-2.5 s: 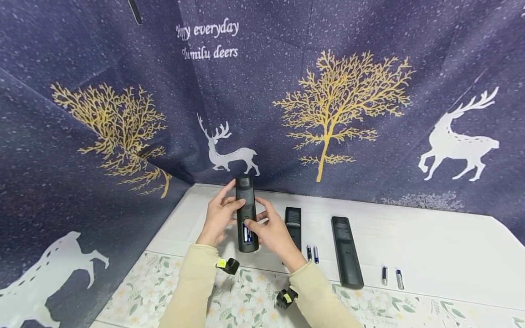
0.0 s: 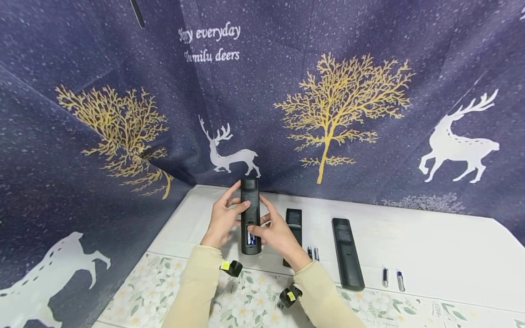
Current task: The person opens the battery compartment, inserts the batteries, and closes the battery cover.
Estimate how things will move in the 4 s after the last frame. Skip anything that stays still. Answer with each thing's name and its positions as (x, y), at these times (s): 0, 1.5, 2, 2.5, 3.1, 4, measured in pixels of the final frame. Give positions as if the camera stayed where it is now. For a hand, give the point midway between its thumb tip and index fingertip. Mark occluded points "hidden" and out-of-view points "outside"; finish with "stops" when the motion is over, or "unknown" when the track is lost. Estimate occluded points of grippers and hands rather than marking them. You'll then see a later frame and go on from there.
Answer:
black battery cover: hidden (269, 232) (267, 232) (268, 233) (270, 233) (255, 224)
right hand: (254, 212) (266, 233) (264, 233) (264, 233) (267, 227) (255, 217)

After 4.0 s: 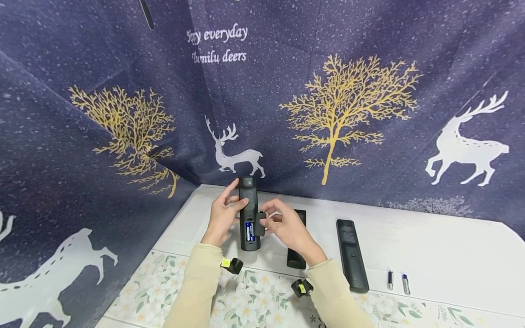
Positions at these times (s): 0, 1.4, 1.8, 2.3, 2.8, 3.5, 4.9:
black remote with rounded ends: (249, 213) (249, 212) (250, 212) (250, 212) (251, 213) (251, 213) (254, 229)
black battery cover: (260, 224) (250, 230) (252, 230) (251, 230) (252, 231) (252, 231) hidden
left hand: (241, 189) (240, 189) (240, 189) (241, 188) (242, 188) (243, 189) (246, 207)
right hand: (260, 217) (249, 225) (250, 223) (255, 209) (254, 209) (254, 209) (255, 225)

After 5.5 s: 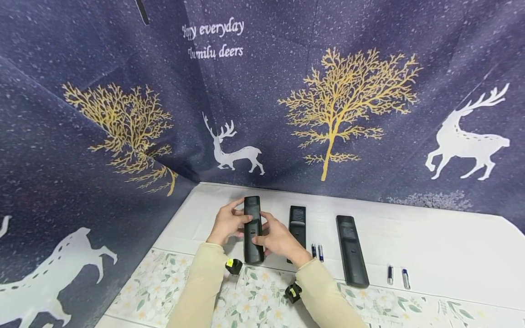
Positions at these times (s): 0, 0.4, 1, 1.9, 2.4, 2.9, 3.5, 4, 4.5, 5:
left hand: (246, 209) (246, 211) (245, 212) (243, 213) (240, 207) (251, 202) (277, 200) (287, 205) (291, 209) (289, 210)
right hand: (255, 226) (255, 229) (254, 230) (255, 234) (257, 230) (272, 224) (291, 218) (308, 217) (309, 219) (307, 222)

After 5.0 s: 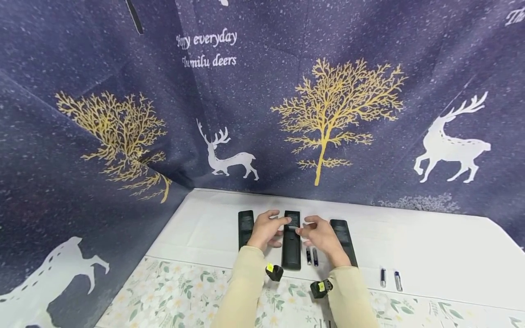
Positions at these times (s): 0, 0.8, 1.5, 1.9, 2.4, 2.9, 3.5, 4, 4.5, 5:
black remote with square top: (291, 240) (293, 237) (293, 235) (292, 235) (293, 232) (293, 231) stops
right hand: (301, 226) (298, 227) (298, 224) (297, 223) (298, 220) (299, 218) (292, 224) (289, 238) stops

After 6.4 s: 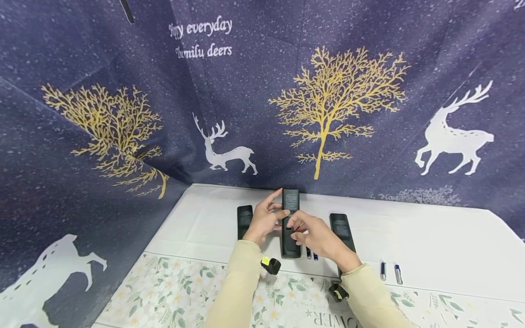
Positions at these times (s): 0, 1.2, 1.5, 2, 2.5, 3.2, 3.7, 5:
black battery cover: (291, 238) (301, 223) (304, 224) (307, 227) (310, 230) (311, 230) (311, 231) (311, 225)
right hand: (291, 234) (303, 218) (305, 217) (308, 221) (311, 224) (310, 227) (310, 228) (305, 251)

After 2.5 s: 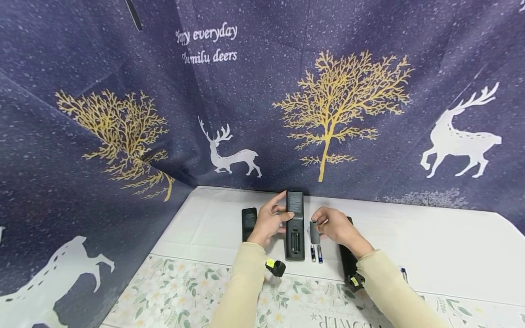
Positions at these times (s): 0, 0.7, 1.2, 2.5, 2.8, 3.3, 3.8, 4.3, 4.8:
blue and silver battery: (313, 253) (313, 253) (313, 253) (313, 253) (313, 253) (313, 253) (311, 250) (310, 242) (302, 236)
right hand: (316, 227) (314, 229) (314, 230) (309, 253) (310, 255) (310, 254) (309, 252) (308, 240) (303, 232)

